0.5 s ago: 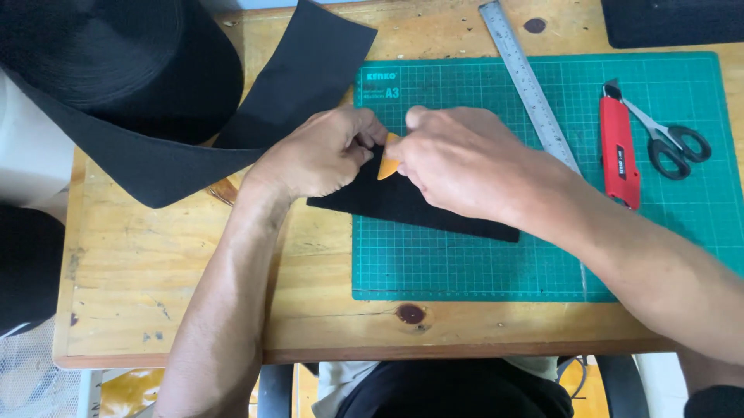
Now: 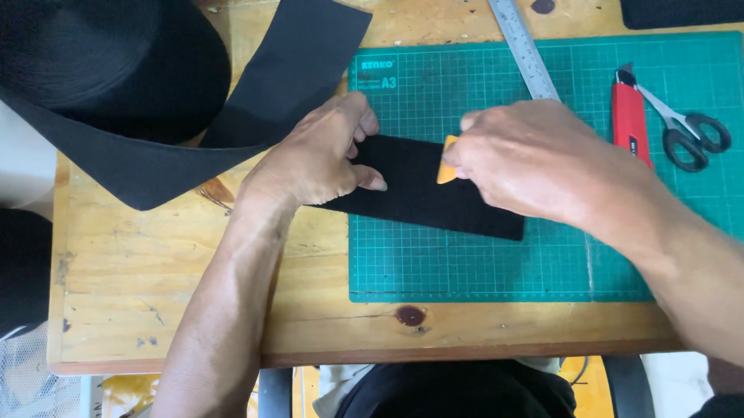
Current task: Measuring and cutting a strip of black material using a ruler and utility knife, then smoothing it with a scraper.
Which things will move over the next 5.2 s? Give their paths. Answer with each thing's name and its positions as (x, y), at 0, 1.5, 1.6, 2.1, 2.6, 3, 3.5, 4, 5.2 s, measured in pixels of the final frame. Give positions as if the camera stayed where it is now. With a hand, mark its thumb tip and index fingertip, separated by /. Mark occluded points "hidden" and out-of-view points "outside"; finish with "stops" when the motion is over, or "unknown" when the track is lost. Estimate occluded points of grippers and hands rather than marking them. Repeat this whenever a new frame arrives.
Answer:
orange plastic scraper: (448, 161) (470, 170) (488, 169) (471, 170) (530, 172) (499, 166) (462, 178) (497, 195) (511, 237)
left hand: (382, 188)/(374, 139) (432, 211)/(442, 151) (429, 210)/(441, 151) (433, 210)/(442, 153) (433, 211)/(445, 150) (434, 213)/(443, 151) (429, 220)/(446, 154) (429, 218)/(444, 155) (420, 215)/(449, 155)
right hand: (485, 159)/(491, 183) (487, 172)/(501, 181) (506, 173)/(527, 191) (491, 179)/(507, 189) (558, 181)/(549, 185) (519, 176)/(506, 172) (499, 189)/(495, 195) (537, 206)/(544, 221) (561, 263)/(519, 245)

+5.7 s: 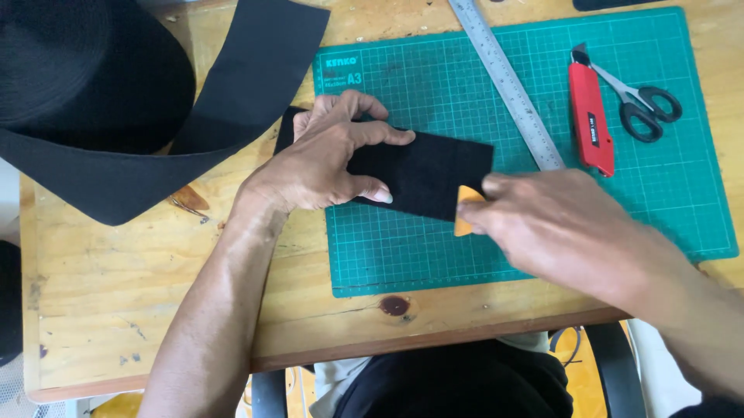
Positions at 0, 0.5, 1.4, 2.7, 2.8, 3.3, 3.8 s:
orange plastic scraper: (465, 210) (466, 183) (475, 156) outside (737, 263) (547, 171) (646, 30)
left hand: (388, 200)/(414, 143) (387, 197)/(413, 142) (389, 199)/(413, 140) (386, 178)/(398, 113) (407, 181)/(413, 112) (568, 113)/(563, 110) (492, 105)/(492, 49)
right hand: (520, 214)/(482, 220) (487, 186)/(469, 192) (518, 160)/(489, 158) outside outside/(742, 259) (550, 159)/(531, 181) (667, 44)/(662, 21)

